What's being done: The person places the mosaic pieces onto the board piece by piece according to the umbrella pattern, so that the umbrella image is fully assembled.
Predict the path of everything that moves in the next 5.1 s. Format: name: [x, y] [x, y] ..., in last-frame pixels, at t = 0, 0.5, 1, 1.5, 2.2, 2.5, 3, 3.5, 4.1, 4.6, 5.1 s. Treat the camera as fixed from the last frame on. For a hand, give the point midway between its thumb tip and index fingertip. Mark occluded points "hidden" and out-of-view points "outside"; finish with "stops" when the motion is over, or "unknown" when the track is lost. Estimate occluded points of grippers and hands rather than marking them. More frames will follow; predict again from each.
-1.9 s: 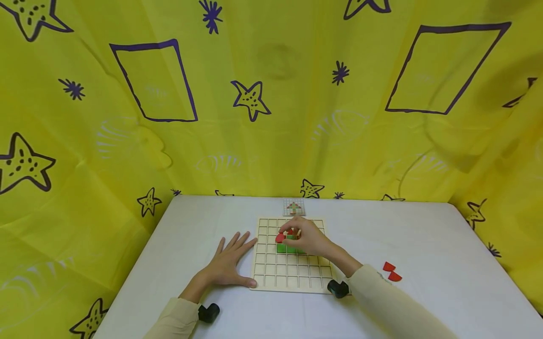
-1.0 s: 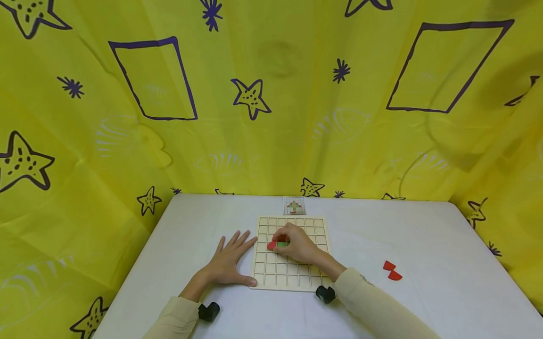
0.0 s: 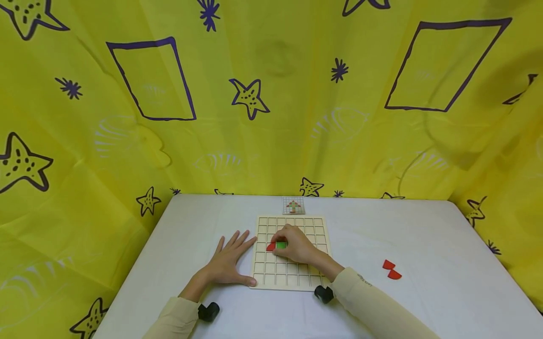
orange square tile: hidden hidden hidden [344, 287] [344, 287] [344, 287] [344, 287] [344, 287] [345, 285] [336, 263] [321, 252]
right hand: [275, 249] [275, 248] [277, 245] [286, 246] [331, 257] [342, 269] [350, 288] [352, 289] [353, 286] [344, 265] [328, 254]

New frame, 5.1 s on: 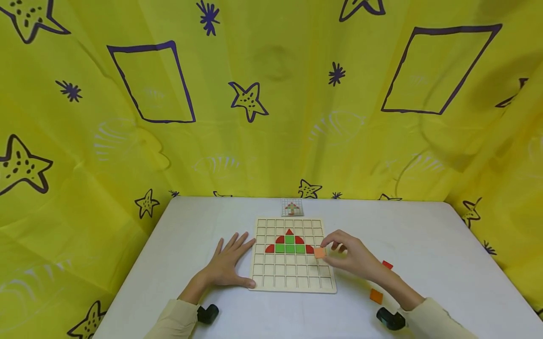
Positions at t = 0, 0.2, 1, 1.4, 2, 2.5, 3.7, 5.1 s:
orange square tile: [320, 253] [310, 251] [289, 254] [291, 257] stops
right hand: [326, 255] [316, 254] [296, 257] [297, 258] [296, 261] [297, 259] [345, 269] [382, 300]

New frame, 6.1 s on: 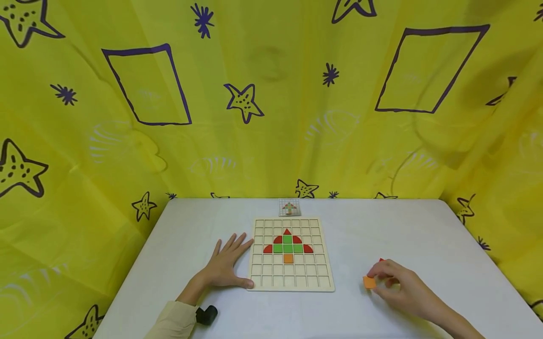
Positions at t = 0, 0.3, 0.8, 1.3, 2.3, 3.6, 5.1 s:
orange square tile: [369, 282] [360, 266] [340, 259] [308, 256] [289, 266] stops
right hand: [375, 285] [367, 269] [345, 262] [312, 259] [294, 269] [293, 272] [336, 262]

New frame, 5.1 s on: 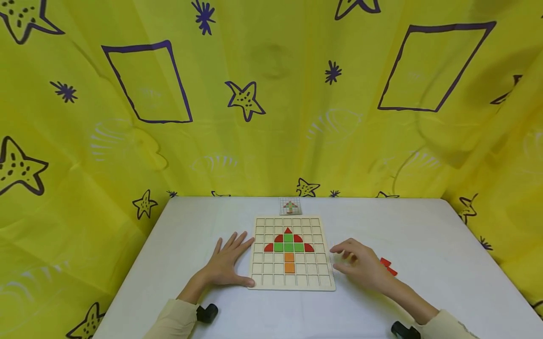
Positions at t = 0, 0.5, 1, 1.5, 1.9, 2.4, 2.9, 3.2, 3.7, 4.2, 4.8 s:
red quarter-circle tile: [392, 272] [392, 272] [392, 272] [390, 272] [390, 273] [382, 269] [352, 262] [333, 262] [304, 270] [291, 275] [290, 278]
right hand: [337, 261] [381, 262] [393, 273] [394, 276] [393, 276] [385, 272] [357, 266] [337, 265] [307, 273] [294, 277] [291, 280]

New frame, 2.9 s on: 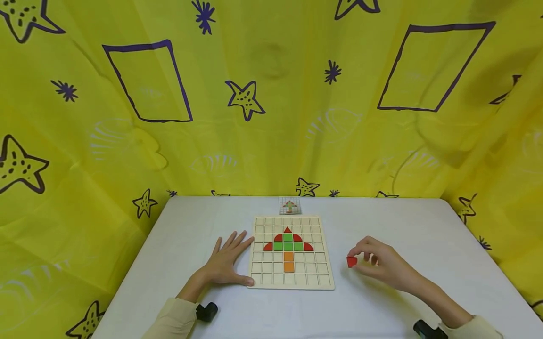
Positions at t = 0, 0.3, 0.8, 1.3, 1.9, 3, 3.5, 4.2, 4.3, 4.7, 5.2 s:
red quarter-circle tile: [351, 262] [332, 261] [304, 269] [291, 274] [290, 277] stops
right hand: [356, 265] [336, 265] [307, 272] [293, 277] [291, 279] [312, 269] [358, 260] [387, 261] [388, 261] [387, 262] [386, 266]

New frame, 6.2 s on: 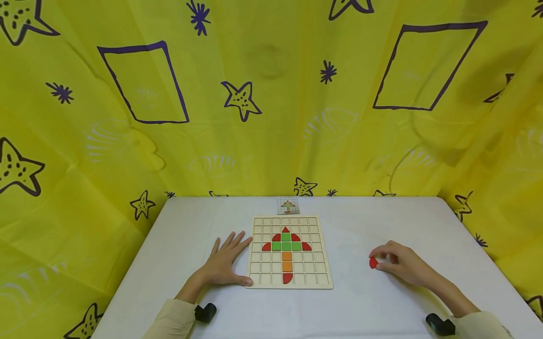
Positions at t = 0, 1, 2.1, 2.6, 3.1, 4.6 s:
red quarter-circle tile: [373, 263] [324, 262] [277, 274] [276, 276] stops
right hand: [378, 263] [327, 263] [278, 274] [277, 278] [278, 277] [336, 237]

